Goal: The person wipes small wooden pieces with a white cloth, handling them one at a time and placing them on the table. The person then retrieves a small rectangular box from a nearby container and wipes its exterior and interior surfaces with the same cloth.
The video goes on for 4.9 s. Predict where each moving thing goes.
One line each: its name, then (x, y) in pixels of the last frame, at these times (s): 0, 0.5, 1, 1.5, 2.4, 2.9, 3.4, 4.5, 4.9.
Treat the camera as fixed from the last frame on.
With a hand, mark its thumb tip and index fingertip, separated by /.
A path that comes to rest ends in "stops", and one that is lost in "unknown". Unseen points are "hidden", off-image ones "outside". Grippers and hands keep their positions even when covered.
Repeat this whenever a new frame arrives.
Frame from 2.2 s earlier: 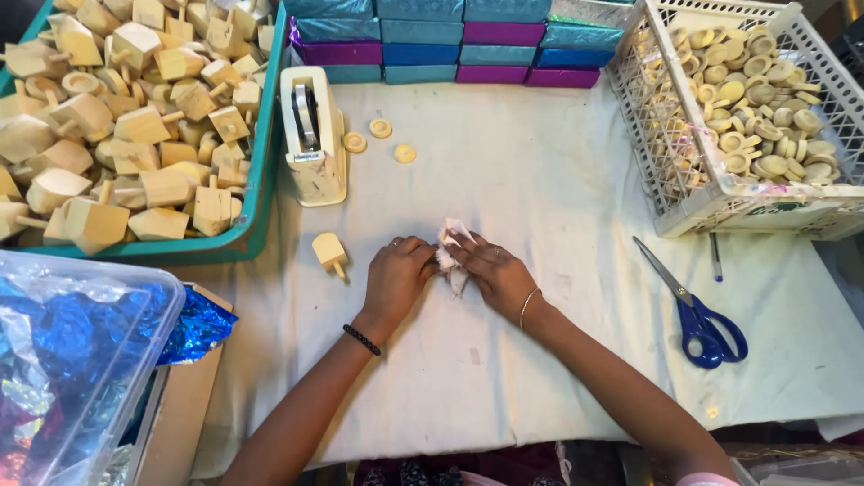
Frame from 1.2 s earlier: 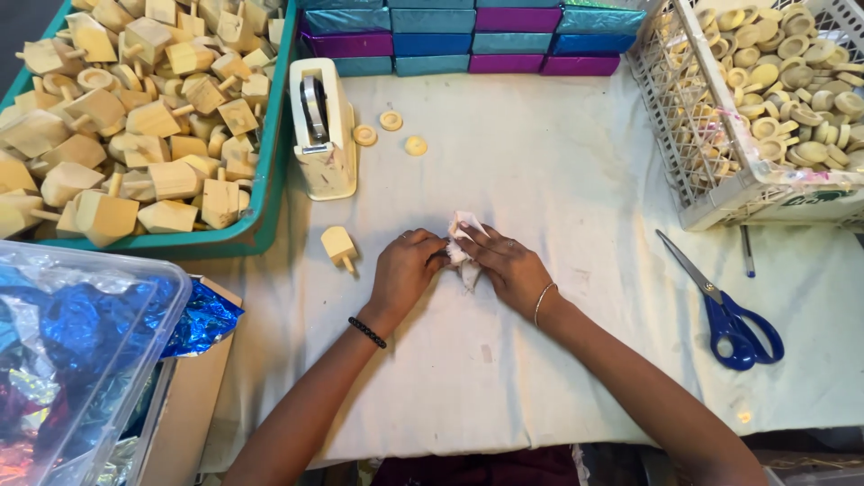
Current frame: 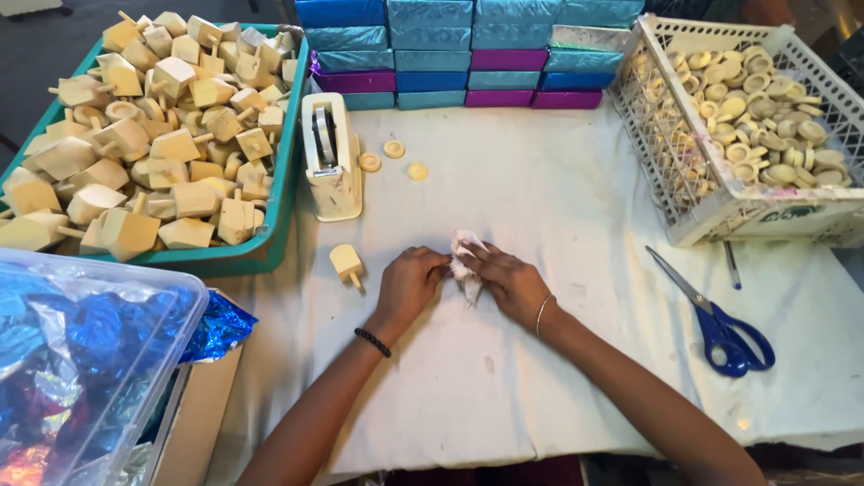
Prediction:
white wiping cloth: (464, 263) (471, 270) (473, 283) (467, 283) (466, 272) (466, 274) (466, 282) (466, 295) (463, 307)
left hand: (442, 270)/(448, 262) (443, 269)/(451, 260) (443, 285)/(453, 272) (439, 284)/(448, 271) (443, 284)/(445, 273) (441, 286)/(444, 275) (440, 285)/(444, 274) (447, 305)/(452, 298) (447, 304)/(450, 296)
right hand: (489, 280)/(461, 252) (491, 280)/(465, 256) (495, 290)/(467, 272) (490, 290)/(462, 271) (491, 275)/(465, 268) (488, 279)/(463, 270) (482, 288)/(463, 274) (475, 293)/(467, 273) (465, 301)/(454, 277)

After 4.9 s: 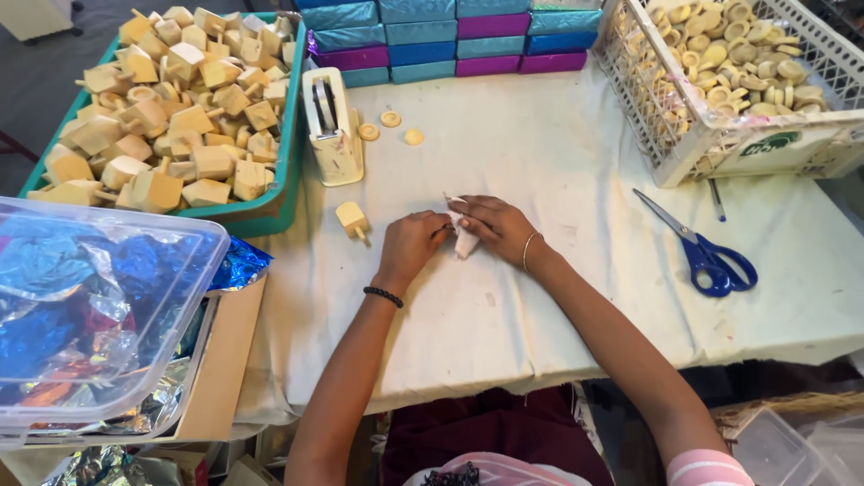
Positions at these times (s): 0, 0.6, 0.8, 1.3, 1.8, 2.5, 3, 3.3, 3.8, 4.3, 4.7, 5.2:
white wiping cloth: (462, 229) (486, 211) (480, 214) (477, 217) (480, 213) (477, 207) (477, 200) (477, 206) (488, 214) (494, 213) (486, 195) (500, 208)
wooden dreidel: hidden (423, 196) (374, 185) (370, 187) stops
round wooden spinning top: (413, 136) (413, 136) (413, 136) (413, 136) hidden hidden hidden hidden (481, 201) (490, 196) (484, 202) (493, 192)
left hand: (447, 231)/(449, 223) (396, 204)/(402, 200) (358, 196)/(354, 190) (377, 175)/(384, 164) (426, 154)/(424, 137) (475, 214)/(461, 180) (470, 210)/(459, 187) (474, 208)/(468, 191) (478, 210)/(477, 192) (485, 206)/(483, 190) (486, 210)/(484, 199) (488, 207)/(487, 189)
right hand: (463, 222)/(452, 204) (490, 201)/(490, 192) (483, 206)/(481, 197) (481, 210)/(478, 201) (484, 215)/(480, 208) (486, 200)/(481, 188) (486, 201)/(483, 184) (488, 205)/(482, 185) (490, 203)/(486, 190) (497, 200)/(492, 191) (497, 204)/(492, 182) (500, 196)/(494, 188)

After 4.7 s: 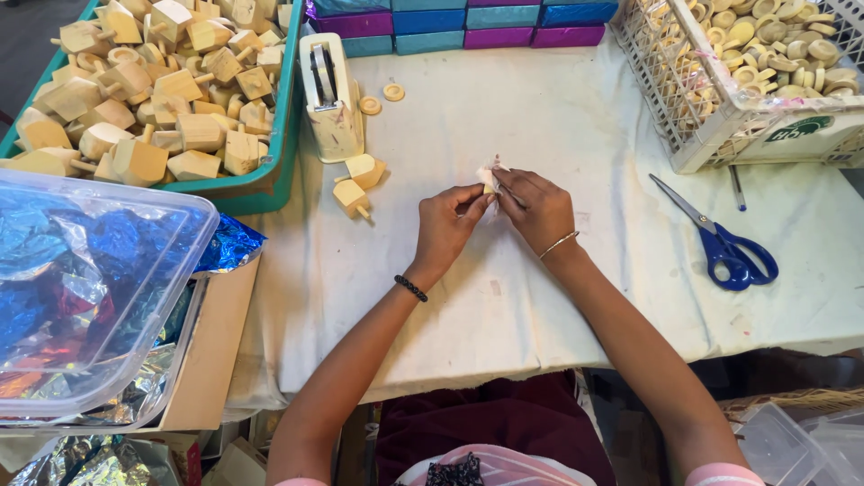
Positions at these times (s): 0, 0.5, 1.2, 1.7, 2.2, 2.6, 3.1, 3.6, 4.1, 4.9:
white wiping cloth: (490, 182) (504, 196) (505, 201) (491, 204) (487, 186) (490, 205) stops

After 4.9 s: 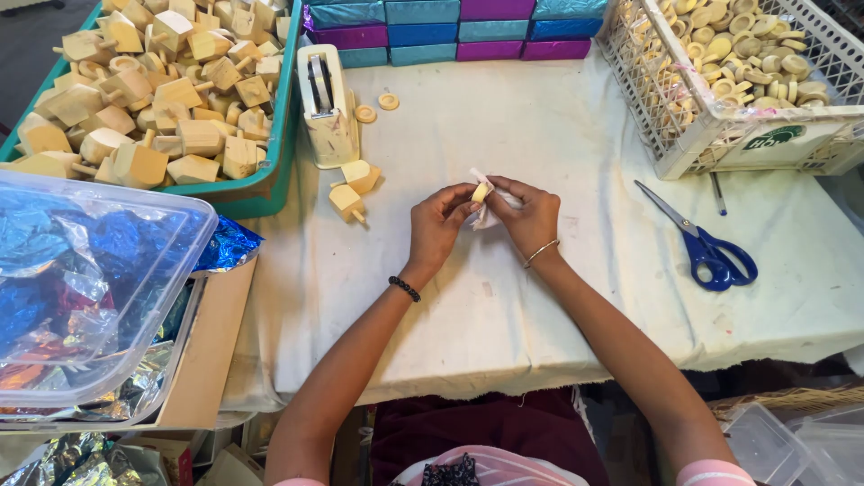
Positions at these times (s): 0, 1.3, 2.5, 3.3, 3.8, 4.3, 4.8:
white wiping cloth: (485, 207) (460, 190) (467, 201) (483, 193) (490, 199) (489, 212) (481, 192)
round wooden spinning top: (479, 193) hidden hidden (463, 190) (462, 179) (462, 180) (476, 202)
left hand: (477, 203)/(476, 188) (460, 200)/(465, 182) (459, 192)/(462, 177) (454, 182)/(467, 179) (457, 183)/(462, 166) (468, 196)/(460, 165) (467, 190)/(482, 198)
right hand: (488, 192)/(491, 174) (470, 207)/(460, 188) (475, 206)/(470, 188) (498, 205)/(474, 191) (516, 205)/(474, 178) (496, 211)/(477, 182) (487, 196)/(479, 179)

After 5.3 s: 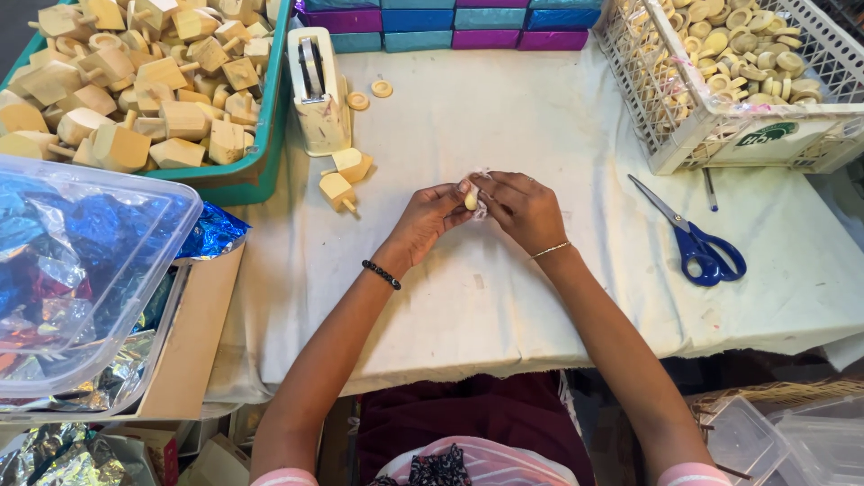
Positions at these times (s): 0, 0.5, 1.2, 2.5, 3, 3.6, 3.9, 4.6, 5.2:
white wiping cloth: (479, 193) (496, 209) (490, 198) (497, 224) (489, 220) (463, 227) (452, 236) (455, 233) (458, 190)
round wooden spinning top: (471, 198) (484, 187) (482, 184) (480, 188) (443, 157) (386, 155) (360, 154) stops
round wooden spinning top: (381, 88) (381, 88) (381, 88) (381, 88) (381, 88) (381, 88) (381, 88) (432, 114) hidden
left hand: (464, 185)/(477, 197) (482, 200)/(481, 168) (485, 196)/(481, 167) (481, 200)/(479, 178) (438, 172)/(435, 146) (355, 140)/(354, 126) (415, 124)/(414, 117) (429, 129)/(423, 117) (454, 220)/(445, 184)
right hand: (486, 197)/(475, 180) (495, 188)/(489, 174) (490, 193)/(488, 172) (489, 193)/(480, 197) (486, 199)/(478, 198) (463, 215)/(457, 210) (457, 226)/(451, 218) (459, 229)/(453, 220) (467, 189)/(460, 177)

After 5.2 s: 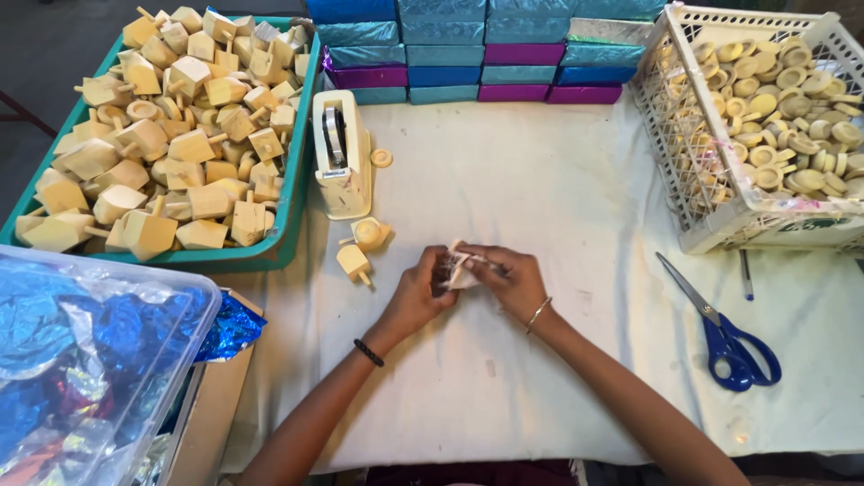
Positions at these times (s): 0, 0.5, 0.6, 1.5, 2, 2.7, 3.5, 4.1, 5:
white wiping cloth: (460, 267) (462, 272) (463, 268) (461, 250) (478, 272) (473, 253) (468, 249) (483, 288) (494, 295)
left hand: (456, 295)/(449, 258) (457, 298)/(453, 264) (454, 295)/(450, 262) (453, 262)/(450, 229) (456, 274)/(458, 238) (453, 265)/(459, 253) (459, 273)/(463, 257) (467, 280)/(464, 254) (471, 274)/(464, 254)
right hand: (470, 268)/(463, 253) (464, 280)/(461, 256) (465, 276)/(465, 257) (475, 251)/(471, 238) (480, 259)/(471, 265) (489, 267)/(462, 257) (471, 264)/(463, 242) (478, 264)/(471, 258) (476, 269)/(480, 261)

